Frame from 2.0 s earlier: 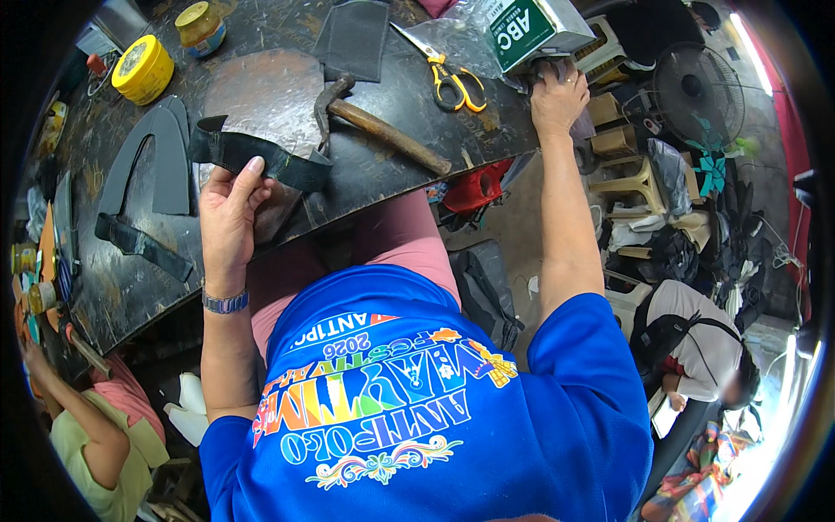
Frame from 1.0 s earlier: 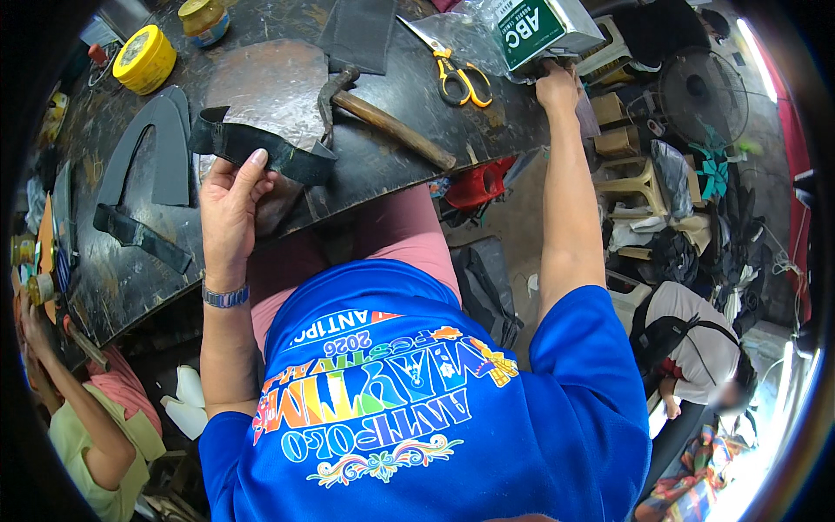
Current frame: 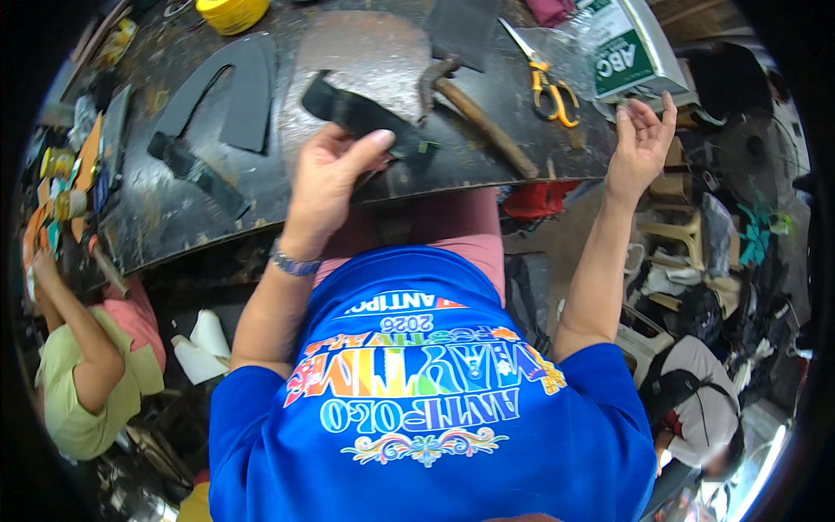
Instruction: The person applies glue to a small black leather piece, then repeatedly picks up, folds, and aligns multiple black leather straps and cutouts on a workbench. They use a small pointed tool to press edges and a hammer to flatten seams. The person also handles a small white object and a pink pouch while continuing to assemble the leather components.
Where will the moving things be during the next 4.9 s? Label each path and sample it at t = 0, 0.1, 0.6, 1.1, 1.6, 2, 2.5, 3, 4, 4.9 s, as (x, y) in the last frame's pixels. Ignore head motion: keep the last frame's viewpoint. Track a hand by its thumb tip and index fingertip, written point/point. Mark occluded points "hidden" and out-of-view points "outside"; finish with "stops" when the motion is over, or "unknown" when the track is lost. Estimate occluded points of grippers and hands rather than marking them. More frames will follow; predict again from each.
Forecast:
black leather strap: (369, 119) (382, 126) (375, 150) (380, 158) (377, 158) (376, 158) (377, 158) (379, 156) (393, 163) (386, 160)
left hand: (383, 139)/(378, 130) (395, 145)/(395, 135) (413, 174)/(415, 160) (418, 178)/(420, 164) (410, 177)/(401, 151) (409, 173)/(397, 145) (402, 168)/(400, 145) (383, 155)/(384, 130) (421, 172)/(381, 109) (383, 169)/(378, 143)
right hand: (619, 110)/(662, 94) (555, 128)/(599, 83) (429, 182)/(460, 97) (434, 167)/(460, 102) (459, 155)/(478, 107) (431, 186)/(435, 157) (430, 180)/(425, 158) (437, 191)/(407, 177) (424, 169)/(452, 77) (411, 176)/(409, 156)

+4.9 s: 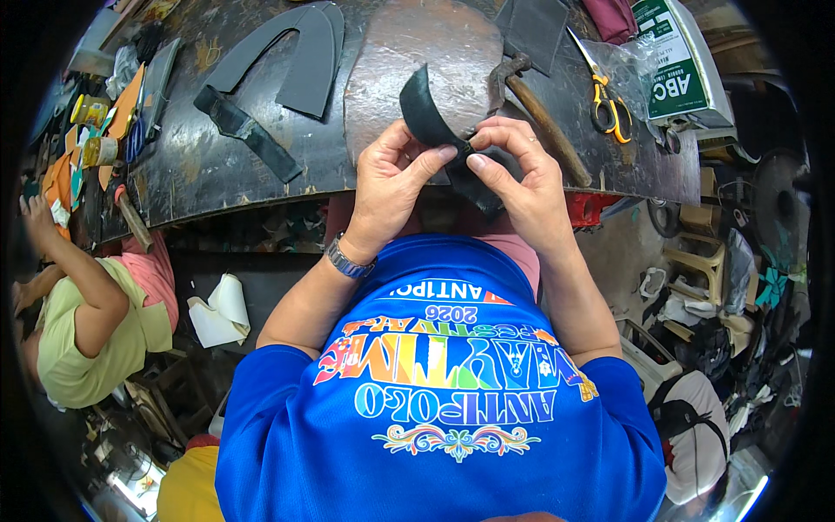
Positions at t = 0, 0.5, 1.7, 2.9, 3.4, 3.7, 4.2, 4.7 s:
black leather strap: (453, 146) (458, 152) (407, 123) (282, 67) stops
left hand: (448, 154)/(446, 128) (450, 157)/(450, 130) (378, 102)/(382, 84) (477, 150)/(490, 139) (496, 138)/(502, 130) (489, 138)/(493, 131) (591, 122)/(593, 112) (698, 105)/(706, 74)
right hand: (475, 165)/(474, 146) (476, 164)/(473, 142) (534, 192)/(492, 143) (620, 149)/(645, 125) (649, 152)/(679, 144) (656, 149)/(696, 150) (665, 128)/(700, 132) (667, 130)/(704, 133)

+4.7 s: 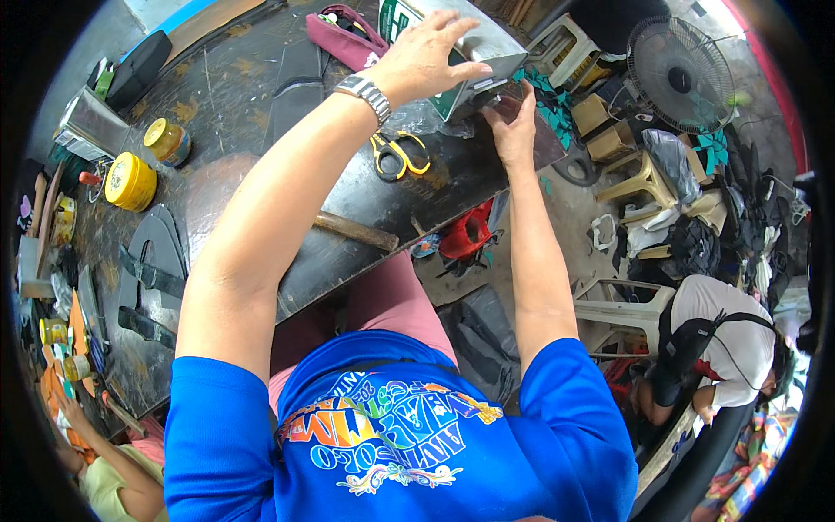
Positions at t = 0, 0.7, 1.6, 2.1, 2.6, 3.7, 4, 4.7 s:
green and white ABC tin: (457, 55) (458, 49) (455, 38) stops
small dark glue cup: (506, 103) (503, 92) hidden hidden (483, 107) stops
left hand: (480, 67)/(471, 27) (473, 77)/(481, 42) (265, 143)/(265, 133) (225, 135)/(246, 123) (200, 149)/(221, 122) (196, 143)/(219, 126) (157, 181)/(184, 145) (181, 158)/(203, 141)
right hand: (485, 110)/(525, 80) (478, 101)/(489, 65) (354, 139)/(369, 85) (239, 135)/(250, 87) (187, 157)/(208, 123) (198, 192)/(210, 146) (186, 238)/(184, 187) (200, 223)/(194, 188)

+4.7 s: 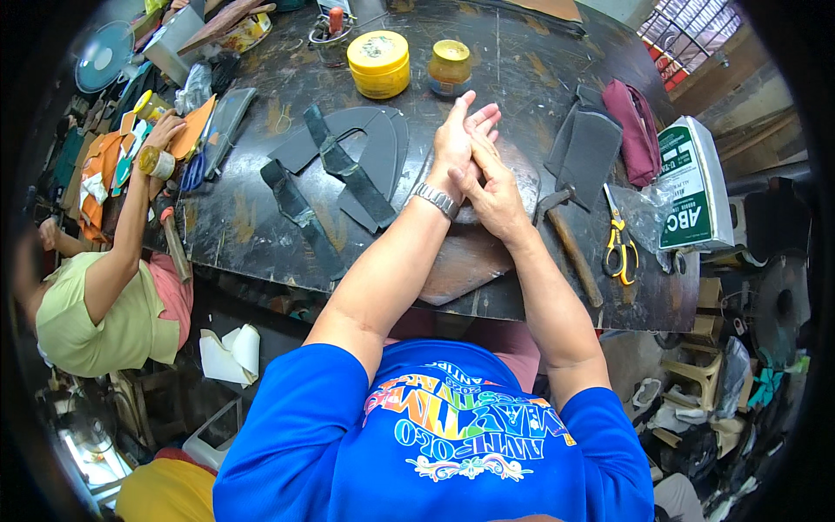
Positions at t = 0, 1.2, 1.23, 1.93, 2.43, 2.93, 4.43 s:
left hand: (458, 95)/(474, 95) (529, 126)/(538, 127) (529, 126)/(536, 127) (528, 106)/(546, 127) (545, 110)/(565, 123) (548, 121)/(544, 125) (517, 109)/(521, 122)
right hand: (448, 170)/(458, 134) (545, 125)/(534, 116) (544, 124)/(534, 114) (532, 128)/(521, 105) (560, 114)/(553, 106) (570, 113)/(550, 110) (538, 123)/(546, 105)

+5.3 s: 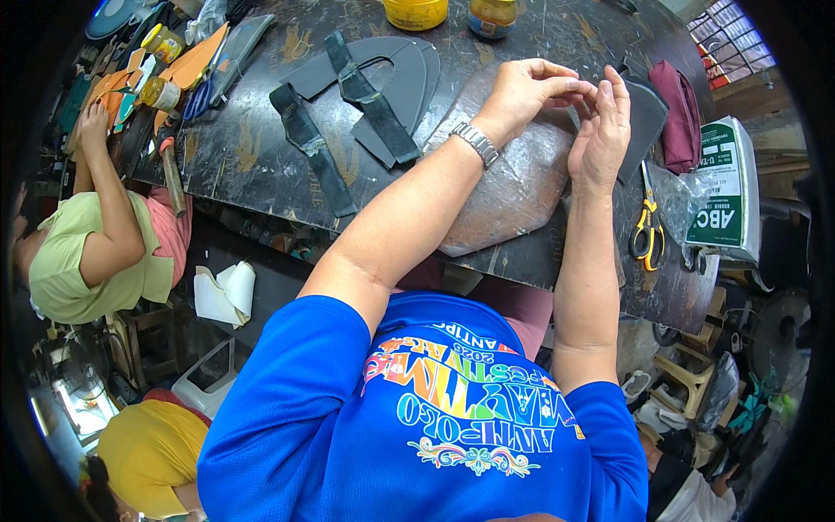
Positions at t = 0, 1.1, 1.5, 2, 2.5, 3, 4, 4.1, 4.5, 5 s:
left hand: (574, 80)/(574, 77) (569, 69)/(575, 71) (561, 59)/(581, 69) (537, 42)/(577, 68) (574, 75)/(582, 72) (563, 75)/(557, 68) (573, 78)/(571, 96) (567, 70)/(567, 87) (548, 47)/(553, 46) (559, 62)/(558, 64)
right hand: (603, 87)/(606, 70) (581, 83)/(574, 62) (557, 82)/(559, 55) (534, 88)/(536, 78) (580, 81)/(562, 82) (580, 80)/(558, 78) (582, 81)/(582, 67) (582, 81)/(586, 65) (589, 83)/(562, 72) (569, 80)/(572, 65)

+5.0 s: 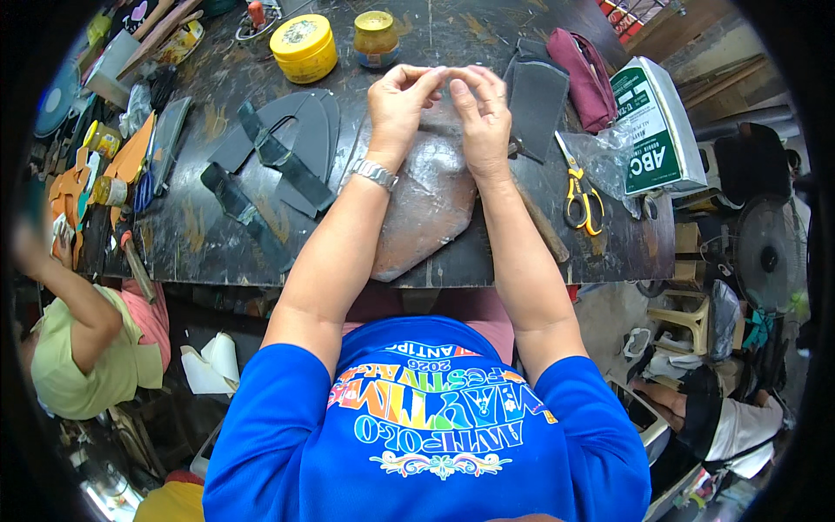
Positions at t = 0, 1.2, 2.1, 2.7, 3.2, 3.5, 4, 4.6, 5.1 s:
black leather strap: hidden (303, 164) (395, 210) (397, 201) stops
wooden-handled hammer: (534, 211) (534, 211) (516, 194) (477, 197) (451, 194) (440, 194) (441, 189) (461, 186) (449, 188)
left hand: (443, 70)/(443, 72) (298, 186)/(296, 174) (381, 228)/(387, 207) (386, 214)/(389, 202) stops
right hand: (455, 84)/(456, 68) (316, 160)/(307, 117) (512, 206)/(517, 174) (478, 208)/(480, 177) (451, 206)/(453, 175) (445, 206)/(441, 173) (445, 200)/(449, 173) (462, 198)/(467, 169) (450, 203)/(453, 175)

